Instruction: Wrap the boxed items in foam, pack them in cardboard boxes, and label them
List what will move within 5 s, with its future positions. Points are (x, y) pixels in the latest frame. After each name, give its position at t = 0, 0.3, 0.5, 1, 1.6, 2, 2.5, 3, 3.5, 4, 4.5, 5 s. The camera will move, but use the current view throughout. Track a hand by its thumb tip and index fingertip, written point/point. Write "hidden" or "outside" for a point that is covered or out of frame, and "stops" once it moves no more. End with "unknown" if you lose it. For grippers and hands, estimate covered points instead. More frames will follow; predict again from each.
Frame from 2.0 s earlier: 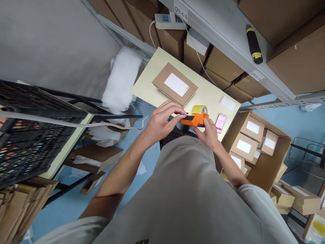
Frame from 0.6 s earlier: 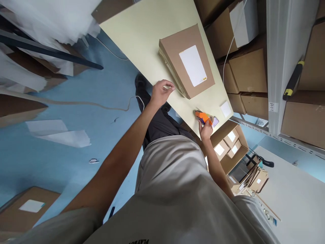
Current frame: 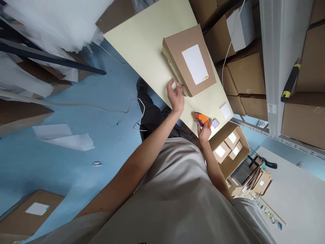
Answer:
small cardboard box: (189, 62) (190, 60) (197, 70) (199, 86) (194, 82) (189, 86) (186, 77) (184, 75) (186, 77) stops
orange tape dispenser: (203, 120) (203, 120) (198, 118) (190, 119) (207, 123) (197, 111) (173, 98) (188, 107) (201, 113) (189, 113) (189, 114) (205, 120)
left hand: (188, 83)/(180, 75) (202, 92)/(192, 81) (193, 90)/(188, 79) (193, 97)/(183, 81) (190, 95)/(181, 82) (176, 91)/(181, 72) (203, 98)/(197, 80) (197, 98)/(197, 80) (190, 104)/(196, 85) (183, 107)/(194, 91) (201, 101)/(198, 97) (197, 101)/(196, 99)
right hand: (198, 122)/(206, 121) (199, 123)/(206, 122) (194, 121)/(199, 122) (184, 123)/(189, 122) (202, 125)/(205, 126) (193, 115)/(196, 112) (176, 108)/(171, 100) unknown

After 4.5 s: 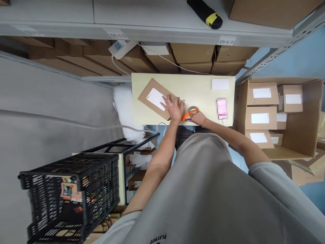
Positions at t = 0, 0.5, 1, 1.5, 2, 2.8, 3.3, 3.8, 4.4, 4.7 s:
small cardboard box: (158, 99) (159, 99) (162, 96) (164, 97) (145, 100) (159, 96) (163, 97) stops
orange tape dispenser: (190, 115) (205, 106) (195, 101) (192, 96) (156, 26) outside stops
left hand: (183, 101)/(180, 99) (182, 103)/(181, 102) (181, 110)/(175, 97) (181, 111)/(176, 98) (155, 60)/(154, 48) (169, 102)/(172, 97) (175, 112)/(175, 103) stops
right hand: (190, 120)/(192, 114) (204, 112)/(206, 105) (195, 107)/(196, 99) (191, 100)/(194, 97) (162, 44)/(169, 30) (187, 90)/(189, 84) (177, 116)/(178, 113) (177, 110)/(176, 109) (177, 110)/(176, 110) (180, 111)/(177, 111)

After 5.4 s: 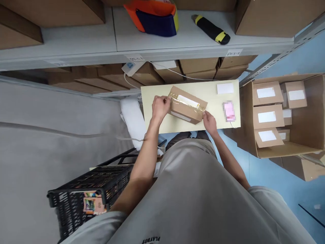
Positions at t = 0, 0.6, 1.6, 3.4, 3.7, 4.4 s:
small cardboard box: (187, 105) (187, 107) (186, 108) (183, 108) (178, 106) (180, 105)
left hand: (170, 97)/(170, 98) (181, 108)/(174, 108) (173, 108)/(174, 106) unknown

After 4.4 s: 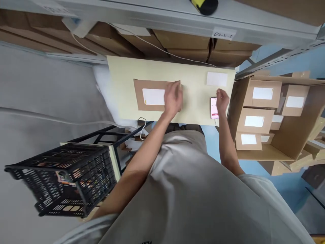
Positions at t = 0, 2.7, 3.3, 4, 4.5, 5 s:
white adhesive label: (217, 79) (198, 78) (173, 90) (102, 107) (75, 123) (119, 123)
left hand: (181, 88)/(180, 82) (195, 73)/(188, 82) (160, 83)/(162, 92) (101, 119)/(107, 103) (54, 133)/(85, 115) (112, 132)/(128, 116)
right hand: (218, 88)/(216, 89) (208, 68)/(207, 77) (208, 69)/(204, 81) (102, 117)/(128, 116) (59, 137)/(91, 125) (115, 123)/(132, 122)

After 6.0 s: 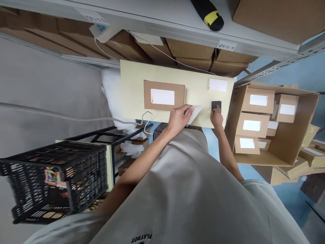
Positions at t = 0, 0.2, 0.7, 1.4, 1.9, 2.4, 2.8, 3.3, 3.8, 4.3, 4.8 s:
white adhesive label: (194, 113) (194, 109) (175, 102) (128, 99) (123, 98) (72, 111) (32, 112) (72, 99) (119, 107) (137, 111) (152, 103)
label backing paper: hidden hidden hidden hidden (148, 96) (96, 83) (51, 53) hidden hidden hidden hidden
left hand: (193, 109)/(193, 110) (192, 106)/(194, 105) (173, 116)/(179, 105) (126, 121)/(136, 110) (103, 97)/(112, 102) (58, 114)/(74, 119) (29, 120)/(54, 120) (65, 118)/(79, 119) (101, 120)/(107, 122) (117, 123)/(123, 125) (133, 109)/(140, 107)
right hand: (213, 113)/(212, 111) (209, 109)/(207, 110) (174, 110)/(176, 110) (124, 115)/(134, 115) (155, 100)/(162, 105) (88, 80)/(104, 84) (57, 62)/(67, 61) (56, 79)/(85, 78) (128, 93)/(139, 90) (142, 96)/(147, 96) (162, 99)/(166, 101)

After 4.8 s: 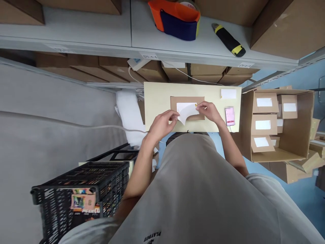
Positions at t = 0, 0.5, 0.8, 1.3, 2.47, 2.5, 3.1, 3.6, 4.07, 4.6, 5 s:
left hand: (175, 118)/(180, 117) (180, 112)/(179, 110) (179, 114)/(177, 114) (176, 107)/(175, 107) (178, 109)/(178, 110) (178, 109)/(178, 110) (178, 109)/(178, 110) (179, 109)/(178, 110) (181, 109)/(178, 110) (190, 114)/(188, 105) (187, 113)/(184, 104)
right hand: (195, 108)/(196, 110) (193, 118)/(194, 121) (194, 117)/(195, 119) (196, 104)/(197, 106) (195, 107)/(197, 109) (195, 107)/(197, 109) (196, 107)/(197, 109) (195, 109)/(197, 109) (194, 105)/(196, 108) (188, 113)/(187, 104) (188, 112)/(190, 103)

